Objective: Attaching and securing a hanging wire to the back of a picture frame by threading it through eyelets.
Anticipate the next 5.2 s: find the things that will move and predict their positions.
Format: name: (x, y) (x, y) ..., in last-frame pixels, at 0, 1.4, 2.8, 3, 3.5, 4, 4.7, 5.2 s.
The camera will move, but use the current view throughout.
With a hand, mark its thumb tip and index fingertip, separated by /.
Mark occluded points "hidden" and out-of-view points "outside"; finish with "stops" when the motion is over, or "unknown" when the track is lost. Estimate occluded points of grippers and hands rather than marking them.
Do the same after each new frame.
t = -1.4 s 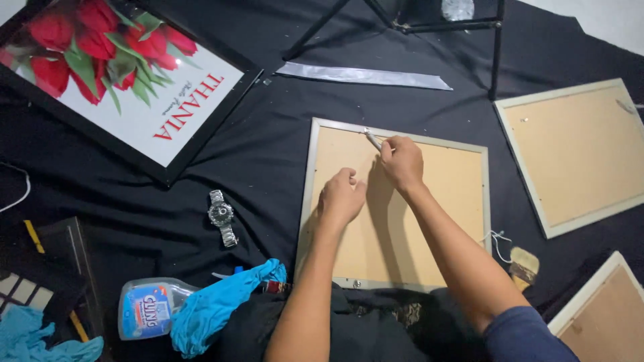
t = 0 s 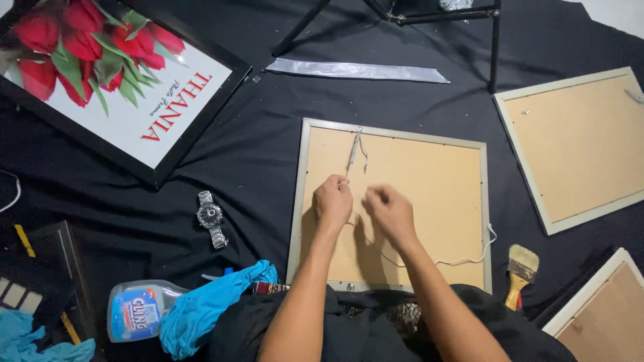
white hanging cord: (350, 201) (361, 236) (360, 186) (359, 184) (359, 185) (364, 188) (372, 208) (353, 209)
left hand: (342, 185)/(347, 183) (355, 192)/(362, 188) (356, 199)/(363, 195) (357, 199)/(364, 196) (357, 198)/(363, 198) (354, 204)/(359, 210) (344, 189)/(341, 175) (338, 181)/(331, 189)
right hand: (366, 198)/(366, 197) (363, 129)/(369, 131) (361, 138)/(359, 137) (364, 139)/(360, 140) (368, 155)/(368, 158) (367, 177)/(364, 174) (381, 217)/(374, 216) (366, 217)/(359, 216)

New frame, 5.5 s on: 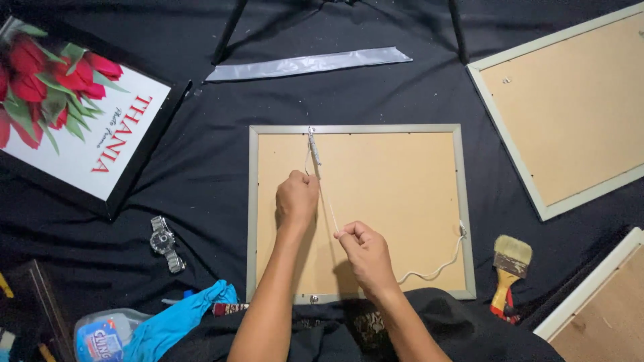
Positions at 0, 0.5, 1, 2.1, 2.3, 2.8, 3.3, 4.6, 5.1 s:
white hanging cord: (333, 221) (328, 227) (323, 226) (316, 234) (320, 238) (322, 236) (334, 228) (345, 220) (341, 228)
left hand: (312, 178)/(309, 188) (303, 181)/(301, 190) (312, 187)/(310, 191) (307, 190)/(305, 190) (321, 201)/(319, 201) (325, 201)/(321, 204) (321, 188)/(318, 189) (324, 184)/(319, 175) (333, 183)/(331, 181)
right hand: (339, 235)/(334, 237) (332, 246)/(327, 249) (331, 237)/(328, 242) (321, 249)/(319, 249) (331, 249)/(326, 252) (329, 253)/(326, 258) (341, 239)/(336, 242) (354, 233)/(351, 238) (346, 239)/(344, 245)

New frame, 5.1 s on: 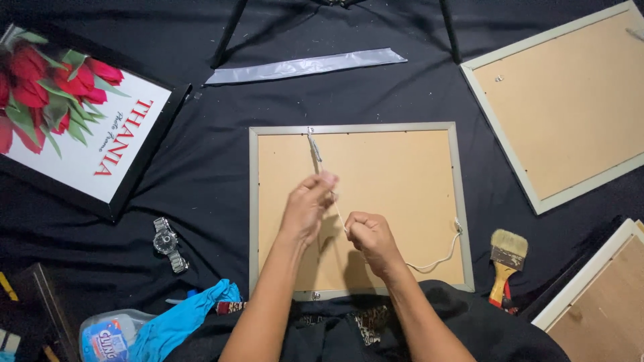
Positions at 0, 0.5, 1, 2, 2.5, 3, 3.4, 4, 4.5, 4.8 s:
white hanging cord: (342, 221) (339, 220) (339, 218) (346, 209) (356, 231) (345, 209) (345, 209) (350, 213) (338, 213) (349, 215)
left hand: (333, 177)/(332, 175) (339, 185)/(338, 192) (350, 206)/(344, 224) (375, 249)/(359, 265) (360, 222)/(354, 237) (337, 182)/(336, 184) (359, 202)/(361, 204) (343, 182)/(348, 188) (348, 185)/(353, 194) (356, 194)/(358, 203)
right hand: (347, 232)/(345, 237) (347, 234)/(343, 239) (355, 210)/(349, 211) (354, 212)/(351, 202) (354, 210)/(349, 205) (348, 214)/(346, 212) (343, 210)/(345, 207) (354, 208)/(361, 218) (338, 226)/(333, 227) (353, 220)/(341, 201)

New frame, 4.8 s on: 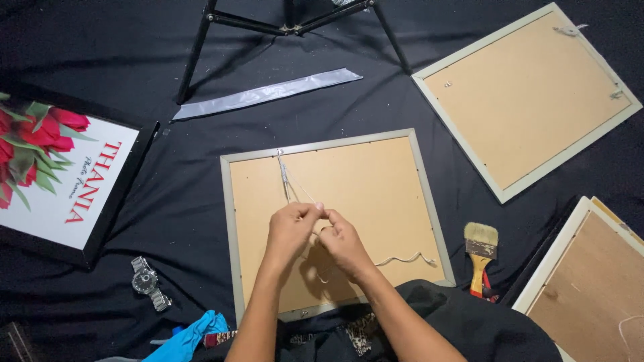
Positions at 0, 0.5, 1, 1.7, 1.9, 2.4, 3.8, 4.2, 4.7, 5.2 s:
white hanging cord: (316, 231) (322, 218) (312, 229) (306, 232) (313, 235) (323, 233) (312, 230) (337, 235) (323, 235) (332, 227)
left hand: (320, 210)/(323, 219) (329, 233)/(326, 248) (301, 210)/(299, 205) (295, 188)/(302, 202) (321, 201)/(325, 209) (326, 211)/(327, 218) (280, 193)/(283, 191) (335, 212)/(341, 216) (330, 208)/(335, 210) (331, 237)/(329, 244)
right hand: (321, 235)/(307, 219) (326, 215)/(320, 217) (320, 222)/(323, 230) (309, 247)/(305, 245) (310, 253)/(306, 253) (335, 226)/(321, 222) (312, 246)/(308, 246) (339, 216)/(331, 231) (316, 283)/(316, 289) (338, 214)/(326, 217)

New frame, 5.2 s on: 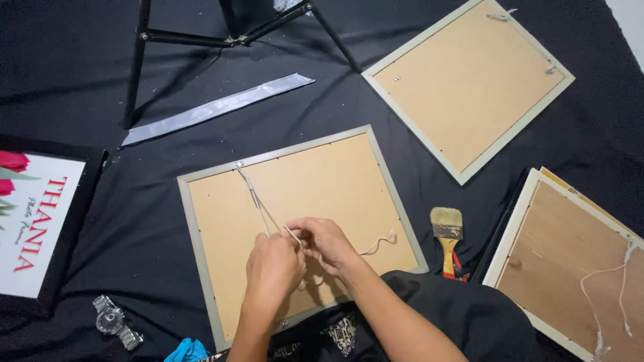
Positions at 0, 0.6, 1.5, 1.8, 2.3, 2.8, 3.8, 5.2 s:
white hanging cord: (294, 237) (308, 232) (281, 231) (273, 234) (275, 236) (276, 230) (283, 238) (286, 224)
left hand: (294, 247)/(294, 255) (316, 263)/(317, 264) (259, 213)/(261, 215) (253, 205)/(256, 205) (255, 211)/(253, 209) (278, 212)/(276, 213) (277, 212)/(284, 210) (295, 236)/(301, 231)
right hand: (298, 224)/(287, 228) (304, 218)/(299, 216) (290, 232)/(288, 238) (282, 243)/(280, 252) (286, 243)/(279, 249) (277, 244)/(276, 243) (291, 243)/(295, 248) (290, 213)/(284, 219)

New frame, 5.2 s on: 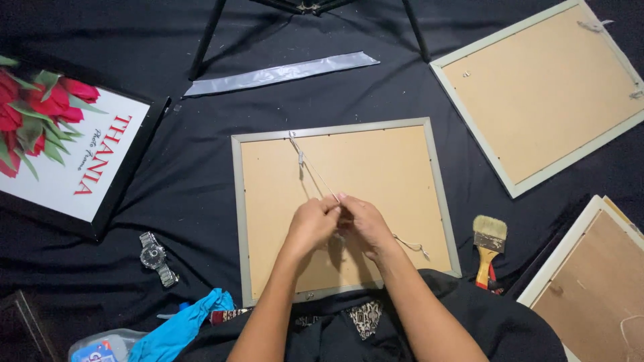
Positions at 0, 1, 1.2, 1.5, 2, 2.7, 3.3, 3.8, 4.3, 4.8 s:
white hanging cord: (332, 206) (350, 199) (331, 205) (318, 203) (319, 223) (343, 217) (331, 212) (309, 224) (348, 213) (371, 165)
left hand: (339, 220)/(344, 216) (330, 216)/(332, 224) (320, 184)/(324, 181) (317, 187)/(317, 193) (321, 182)/(324, 188) (365, 253)/(358, 245) (311, 189)/(317, 186) (322, 187)/(322, 182) (337, 233)/(337, 239) (304, 195)/(302, 170)
right hand: (338, 196)/(330, 200) (353, 197)/(349, 199) (336, 208)/(331, 213) (324, 208)/(325, 206) (326, 230)/(322, 237) (342, 193)/(330, 209) (336, 203)/(328, 214) (305, 237)/(319, 253) (361, 182)/(354, 180) (396, 174)/(388, 170)

